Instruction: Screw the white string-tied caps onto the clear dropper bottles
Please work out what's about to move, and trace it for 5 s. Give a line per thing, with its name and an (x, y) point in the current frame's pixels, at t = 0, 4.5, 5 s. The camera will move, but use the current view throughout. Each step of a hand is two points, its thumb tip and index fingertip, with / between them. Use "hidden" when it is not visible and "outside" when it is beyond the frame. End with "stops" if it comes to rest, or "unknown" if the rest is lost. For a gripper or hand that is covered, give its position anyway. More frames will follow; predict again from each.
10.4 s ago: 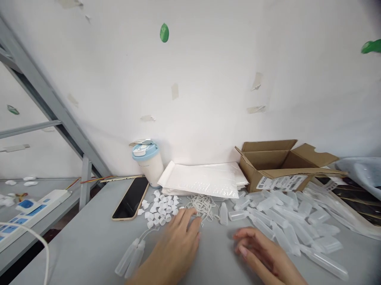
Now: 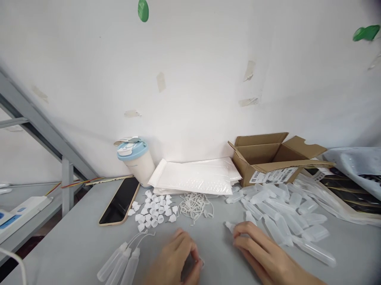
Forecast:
clear dropper bottle: (237, 232) (131, 278) (132, 277)
left hand: (191, 261)/(195, 264) outside/(138, 262) outside/(138, 261)

